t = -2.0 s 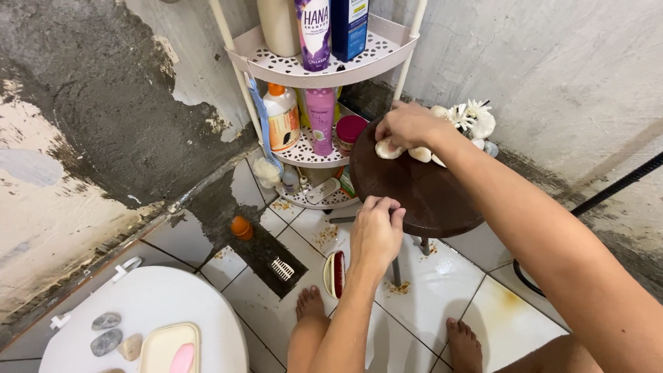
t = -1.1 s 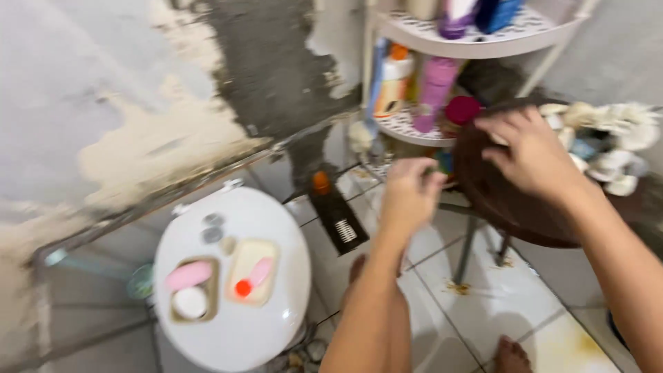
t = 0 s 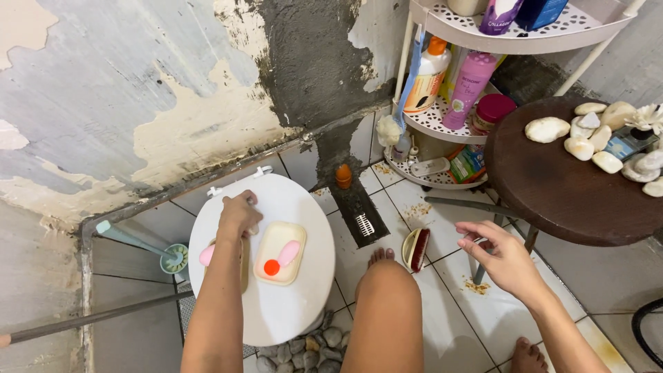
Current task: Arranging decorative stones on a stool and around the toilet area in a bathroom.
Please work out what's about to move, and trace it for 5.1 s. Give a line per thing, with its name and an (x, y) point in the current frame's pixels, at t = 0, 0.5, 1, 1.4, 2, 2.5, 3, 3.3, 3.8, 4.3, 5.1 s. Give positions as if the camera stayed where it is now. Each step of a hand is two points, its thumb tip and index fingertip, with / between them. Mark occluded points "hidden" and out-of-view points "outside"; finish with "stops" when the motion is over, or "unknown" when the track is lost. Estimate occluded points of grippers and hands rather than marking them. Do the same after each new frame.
small beige stone: (252, 229) (266, 209) (532, 161) (576, 109) (611, 168) outside outside outside hidden hidden hidden
gray oval stone: hidden hidden (502, 144) (533, 130) outside outside outside outside hidden hidden hidden
left hand: (257, 218)/(253, 201) (263, 200)/(262, 193) (506, 149)/(495, 138) (533, 132)/(527, 129) (572, 142)/(590, 159) outside outside outside outside outside outside
right hand: (461, 243)/(457, 226) (448, 240)/(444, 225) (502, 165)/(505, 153) (567, 110)/(559, 104) (588, 184)/(599, 157) outside unknown

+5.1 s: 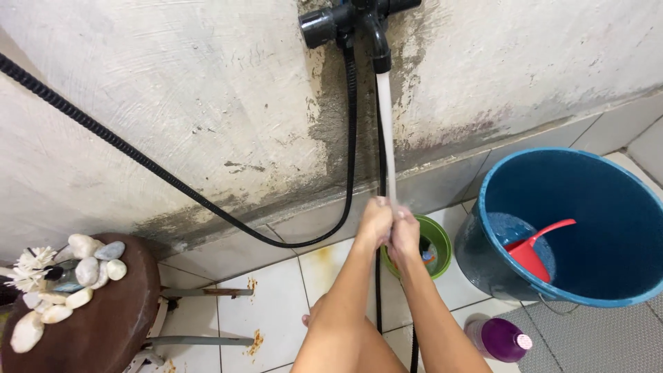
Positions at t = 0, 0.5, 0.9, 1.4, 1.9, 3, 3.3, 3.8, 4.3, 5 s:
small beige stone: hidden hidden hidden hidden hidden (400, 190) (360, 211) (272, 256) (147, 321) outside
gray oval stone: hidden hidden hidden hidden (397, 219) hidden hidden (312, 235) (144, 362) outside
black faucet lever: outside outside outside outside outside (391, 15) (373, 33) (379, 23) hidden hidden
left hand: (399, 212)/(403, 211) (388, 201)/(388, 206) (378, 202)/(387, 206) (384, 197)/(395, 199) (382, 192)/(396, 194) (397, 175)/(410, 179) (395, 162)/(405, 169) (286, 202)/(309, 200) (125, 323)/(151, 321) outside
right hand: (392, 208)/(389, 203) (395, 206)/(393, 204) (400, 201)/(395, 209) (393, 215)/(394, 200) (435, 96)/(423, 93) (384, 38)/(401, 11) (380, 76)/(392, 40) (289, 212)/(287, 199) (149, 324)/(139, 314) outside

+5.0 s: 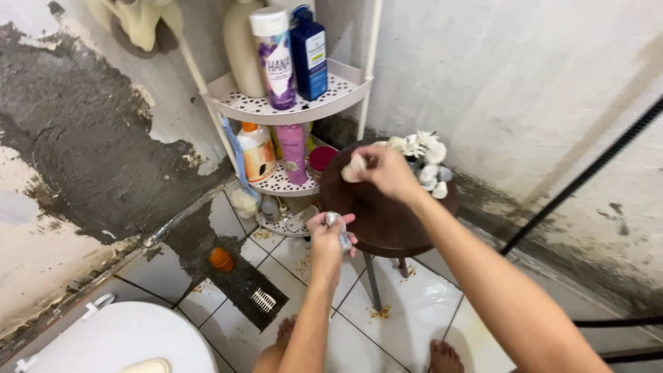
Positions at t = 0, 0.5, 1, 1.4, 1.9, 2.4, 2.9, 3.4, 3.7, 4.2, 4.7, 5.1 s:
small beige stone: (357, 163) (343, 159) (343, 162) (349, 163) stops
small gray marbled stone: (330, 219) (340, 208) (338, 205) (332, 202) (333, 189) (331, 178) (335, 180) (338, 176) (337, 175) (342, 176) stops
gray oval stone: (345, 241) (338, 233) (333, 231) (332, 227) hidden hidden hidden hidden hidden hidden hidden hidden
left hand: (338, 218)/(331, 214) (337, 203)/(342, 203) (331, 201)/(338, 200) (326, 203)/(332, 199) (330, 189)/(326, 190) (329, 177)/(321, 178) (329, 177)/(329, 167) (337, 184)/(331, 169) (339, 183)/(329, 172) (344, 184)/(334, 175) stops
right hand: (357, 175)/(355, 156) (341, 166)/(340, 151) (341, 157)/(342, 154) (338, 148)/(339, 142) (366, 224)/(365, 211) (391, 242)/(387, 229) stops

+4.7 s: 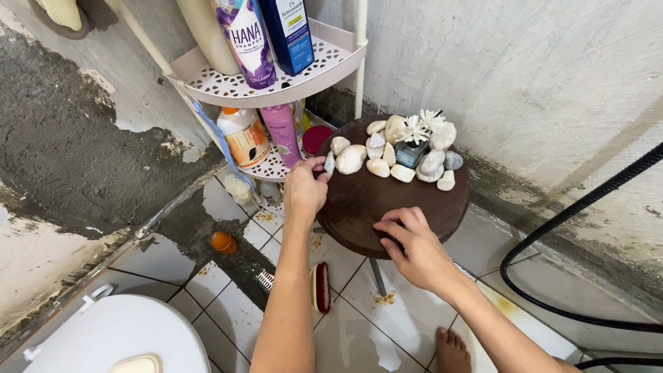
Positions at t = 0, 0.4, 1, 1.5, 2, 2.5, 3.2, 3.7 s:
left hand: (327, 176)/(322, 158) (327, 174)/(322, 158) (310, 170)/(321, 153) (327, 179)/(315, 154) (329, 169)/(322, 147) (331, 171)/(322, 147) (328, 169)/(324, 145) (326, 181)/(309, 145)

